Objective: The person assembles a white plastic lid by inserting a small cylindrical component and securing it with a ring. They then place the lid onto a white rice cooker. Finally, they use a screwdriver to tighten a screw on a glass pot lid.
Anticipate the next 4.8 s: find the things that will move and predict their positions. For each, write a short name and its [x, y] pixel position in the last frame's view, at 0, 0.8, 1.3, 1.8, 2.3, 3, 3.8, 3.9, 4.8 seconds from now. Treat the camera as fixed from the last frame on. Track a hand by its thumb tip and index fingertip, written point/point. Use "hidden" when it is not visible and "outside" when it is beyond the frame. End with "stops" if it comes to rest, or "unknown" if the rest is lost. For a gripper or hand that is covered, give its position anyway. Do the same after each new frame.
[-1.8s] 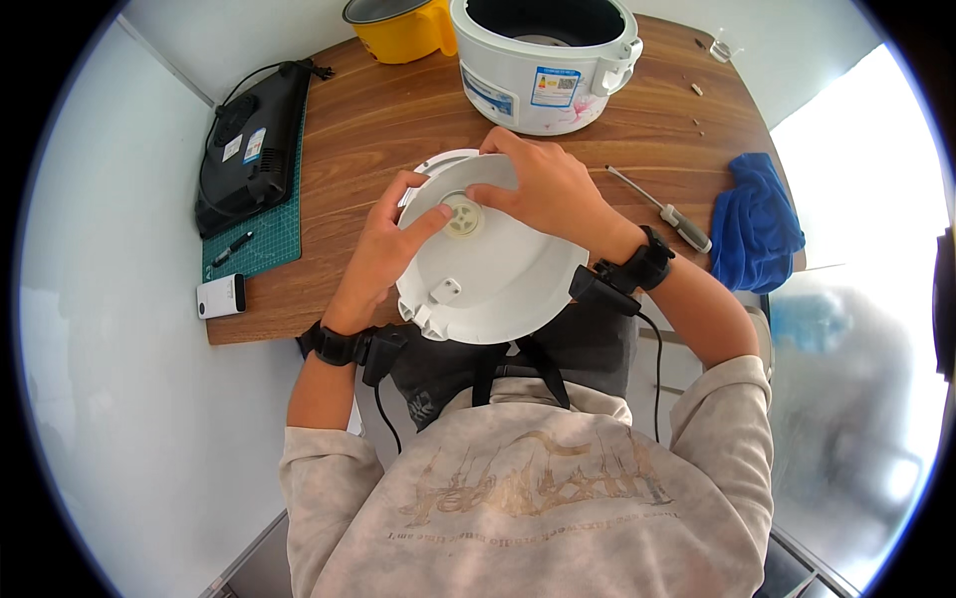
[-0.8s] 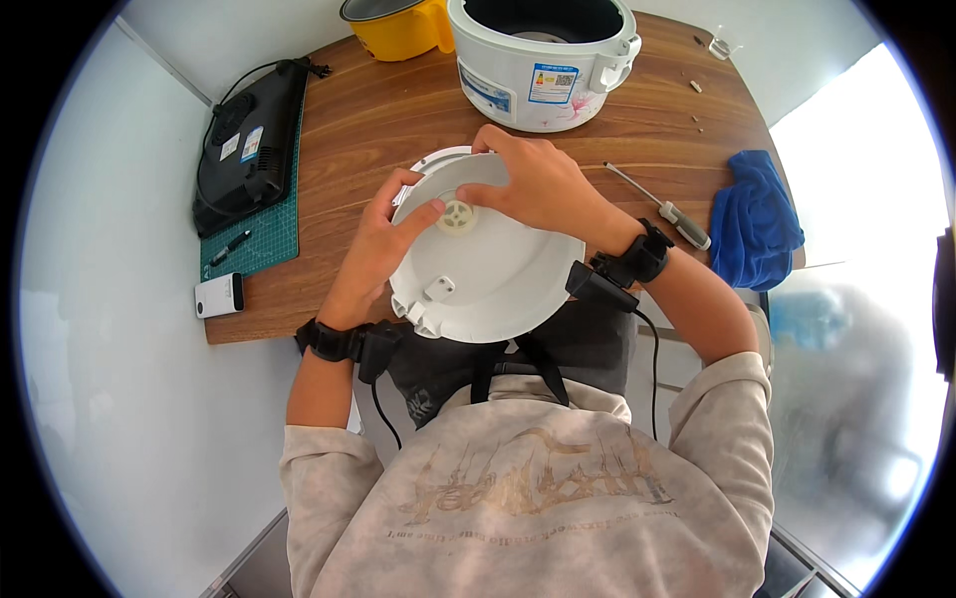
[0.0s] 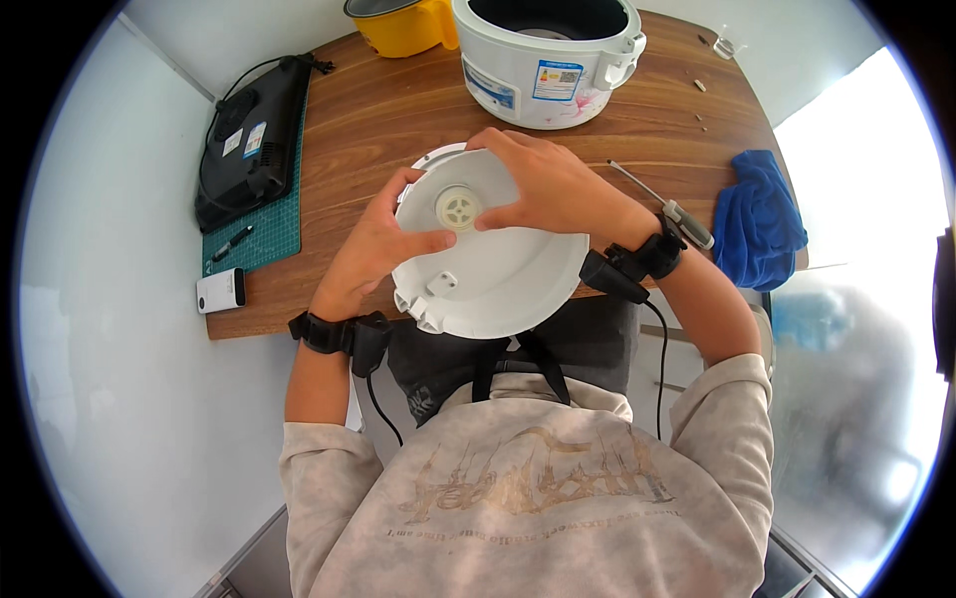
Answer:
left hand: [460, 238]/[440, 182] [455, 238]/[439, 182] [456, 236]/[441, 178] [453, 235]/[438, 179] [451, 237]/[439, 180] [443, 222]/[440, 187] [448, 223]/[441, 185] [447, 224]/[441, 186] [451, 233]/[439, 191]
right hand: [481, 222]/[476, 150] [485, 219]/[475, 152] [489, 205]/[477, 149] [476, 211]/[474, 152] [482, 214]/[473, 153] [484, 218]/[479, 156] [470, 197]/[475, 160] [469, 198]/[476, 162] [464, 202]/[482, 174]

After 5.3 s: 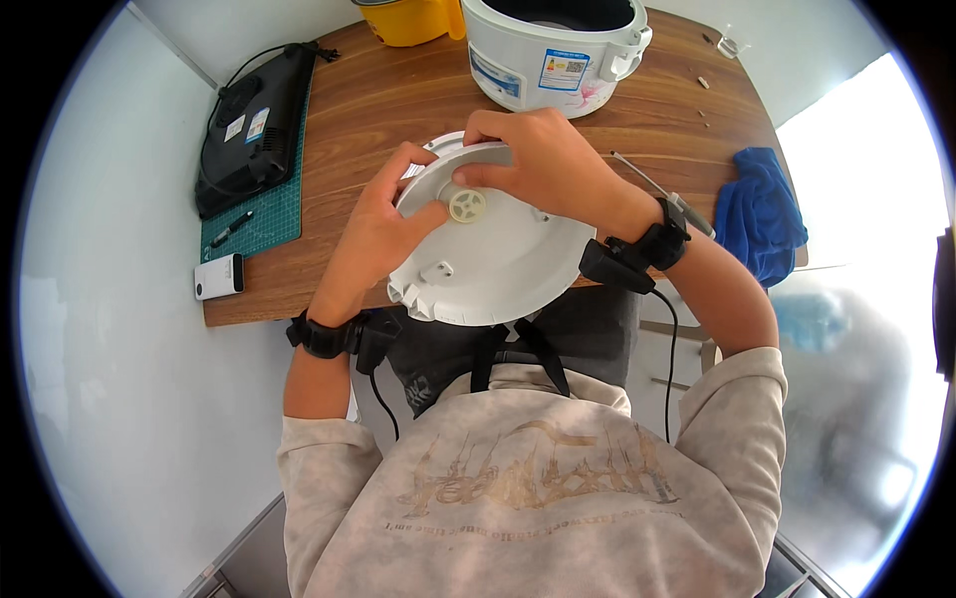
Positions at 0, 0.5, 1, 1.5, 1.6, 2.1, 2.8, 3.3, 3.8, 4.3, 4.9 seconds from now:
white plastic rice cooker lid: [491, 236] [493, 237] [493, 241] [493, 242] [492, 242] [450, 274] [328, 281] [321, 276] [330, 274] [355, 260] [374, 250]
dimpled metal inner lid with white rim: [471, 205] [471, 205] [471, 205] [471, 205] [471, 205] [471, 205] [466, 207] [467, 209] [487, 213] [509, 216] [555, 200]
left hand: [450, 207]/[438, 170] [453, 203]/[441, 168] [453, 216]/[447, 174] [452, 221]/[444, 172] [452, 219]/[444, 171] [379, 237]/[382, 209] [261, 289]/[281, 273] [258, 290]/[277, 275] [265, 284]/[280, 268] [284, 267]/[299, 251] [295, 253]/[318, 240]
right hand: [466, 182]/[476, 151] [481, 195]/[471, 154] [492, 199]/[474, 160] [486, 201]/[465, 162] [484, 200]/[463, 162] [550, 243]/[516, 179] [536, 193]/[547, 170] [528, 194]/[544, 175] [551, 187]/[559, 173] [575, 189]/[584, 178] [614, 194]/[631, 166]

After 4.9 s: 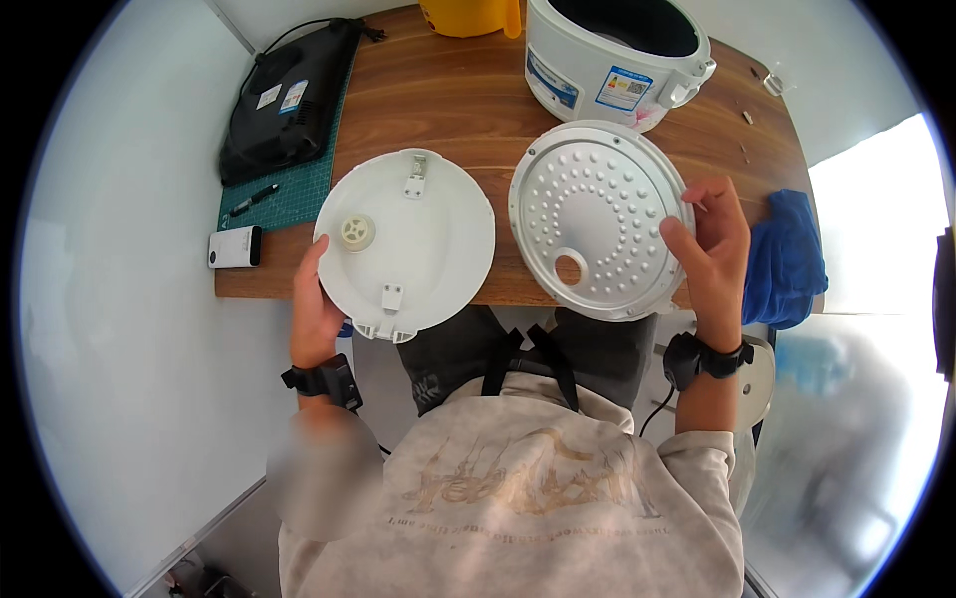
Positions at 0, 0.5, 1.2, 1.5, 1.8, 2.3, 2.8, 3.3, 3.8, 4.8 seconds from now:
white plastic rice cooker lid: [405, 242] [423, 247] [456, 243] [460, 242] [459, 240] [461, 242] [462, 241] [460, 241] [455, 241] [454, 235]
dimpled metal inner lid with white rim: [600, 220] [483, 219] [461, 231] [462, 238] [461, 236] [464, 227] [461, 234] [459, 234] [454, 239] [453, 247]
left hand: [323, 235]/[347, 224] [357, 237]/[383, 221] [357, 237]/[402, 216] [357, 233]/[397, 213] [357, 228]/[395, 212] [347, 225]/[396, 213] [360, 217]/[399, 207] [363, 219]/[391, 213] [388, 232]/[385, 214] [381, 274]/[372, 223]
right hand: [662, 225]/[682, 199] [456, 325]/[445, 319] [433, 339]/[415, 324] [467, 298]/[458, 263] [540, 232]/[566, 203] [549, 220]/[558, 201] [545, 228]/[558, 212] [535, 233]/[548, 203] [538, 240]/[545, 202] [540, 198]/[551, 170]

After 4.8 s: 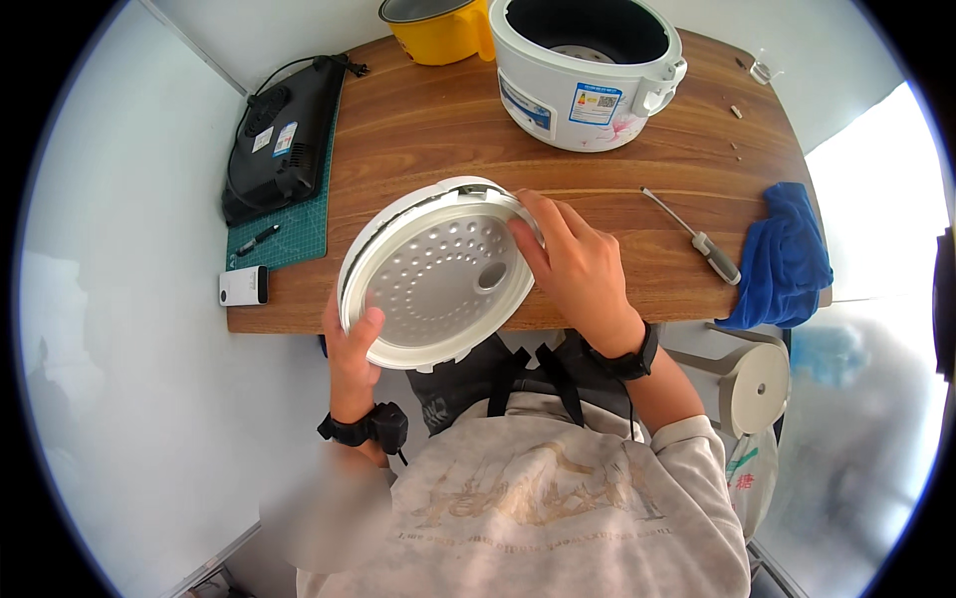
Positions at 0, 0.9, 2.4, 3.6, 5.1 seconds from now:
dimpled metal inner lid with white rim: [442, 280] [448, 277] [450, 283] [446, 263] [463, 245]
left hand: [373, 312]/[365, 261] [365, 304]/[371, 261] [351, 295]/[372, 257] [334, 245]/[391, 225] [454, 298]/[394, 187]
right hand: [519, 227]/[526, 199] [523, 218]/[537, 204] [524, 242]/[521, 204] [462, 379]/[463, 339] [493, 343]/[509, 337]

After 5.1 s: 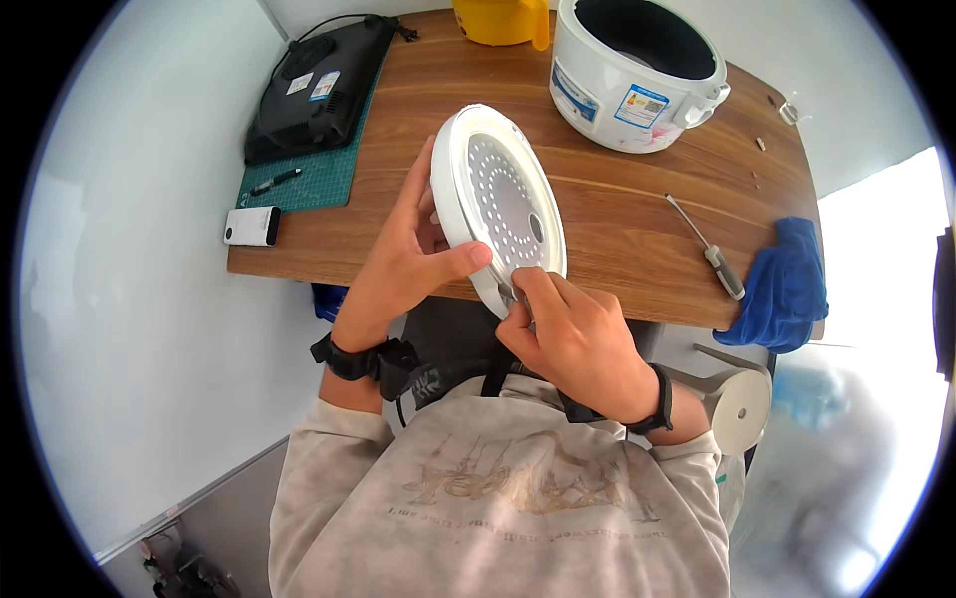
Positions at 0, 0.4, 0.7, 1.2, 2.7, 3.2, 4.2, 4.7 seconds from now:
white plastic rice cooker lid: [490, 214] [492, 213] [476, 210] [490, 213] [472, 227] [472, 232] [484, 259] [487, 260]
dimpled metal inner lid with white rim: [506, 206] [510, 204] [522, 200] [503, 201] [471, 230] [471, 243] [488, 259] [496, 259]
left hand: [493, 252]/[442, 142] [475, 236]/[433, 137] [450, 221]/[418, 144] [448, 222]/[421, 154] [379, 216]/[377, 186] [400, 226]/[380, 196] [383, 206]/[416, 203] [388, 206]/[428, 207]
right hand: [517, 308]/[535, 303] [532, 294]/[548, 292] [544, 285]/[553, 275] [495, 300]/[505, 289] [551, 222]/[560, 174] [548, 248]/[559, 192] [560, 223]/[564, 204] [570, 219]/[581, 206]

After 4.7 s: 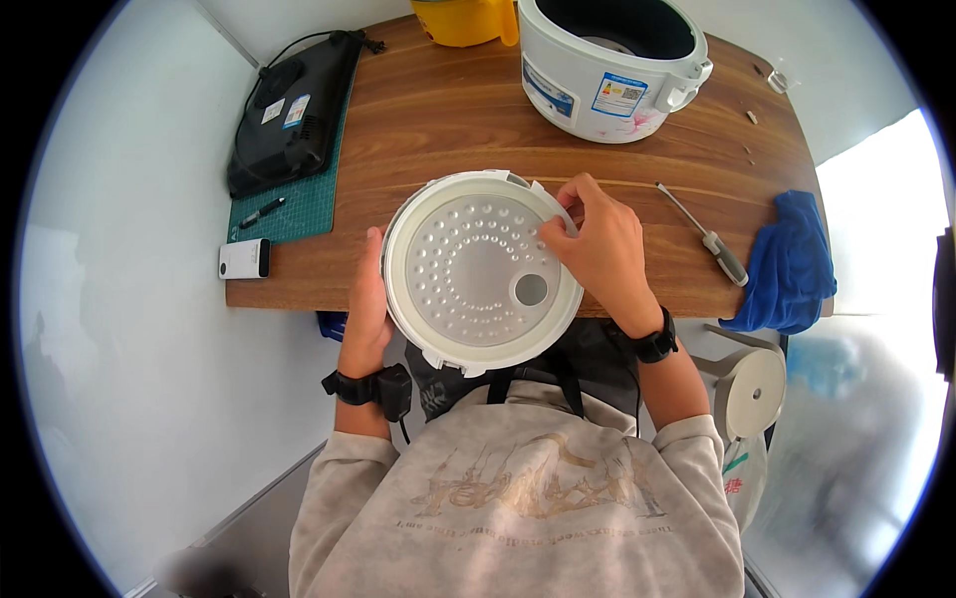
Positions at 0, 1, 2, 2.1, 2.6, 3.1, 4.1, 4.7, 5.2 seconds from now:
white plastic rice cooker lid: [476, 272] [484, 256] [499, 254] [495, 254] [501, 251] [524, 258] stops
dimpled metal inner lid with white rim: [484, 272] [691, 285] [512, 278] [518, 274] [524, 266] [529, 256] [524, 256] stops
left hand: [370, 230]/[412, 225] [394, 207]/[440, 211] [408, 217]/[448, 218] [404, 219]/[446, 217] [412, 228]/[446, 229] [423, 228]/[459, 229] [453, 251]/[460, 228] [441, 235]/[454, 216] [439, 228]/[455, 215]
right hand: [556, 223]/[567, 207] [738, 222]/[722, 202] [468, 308]/[442, 305] [528, 265]/[513, 244] [603, 266]/[619, 231] [623, 235]/[627, 204] [611, 230]/[610, 201] [607, 223]/[604, 219] [604, 220]/[599, 215]

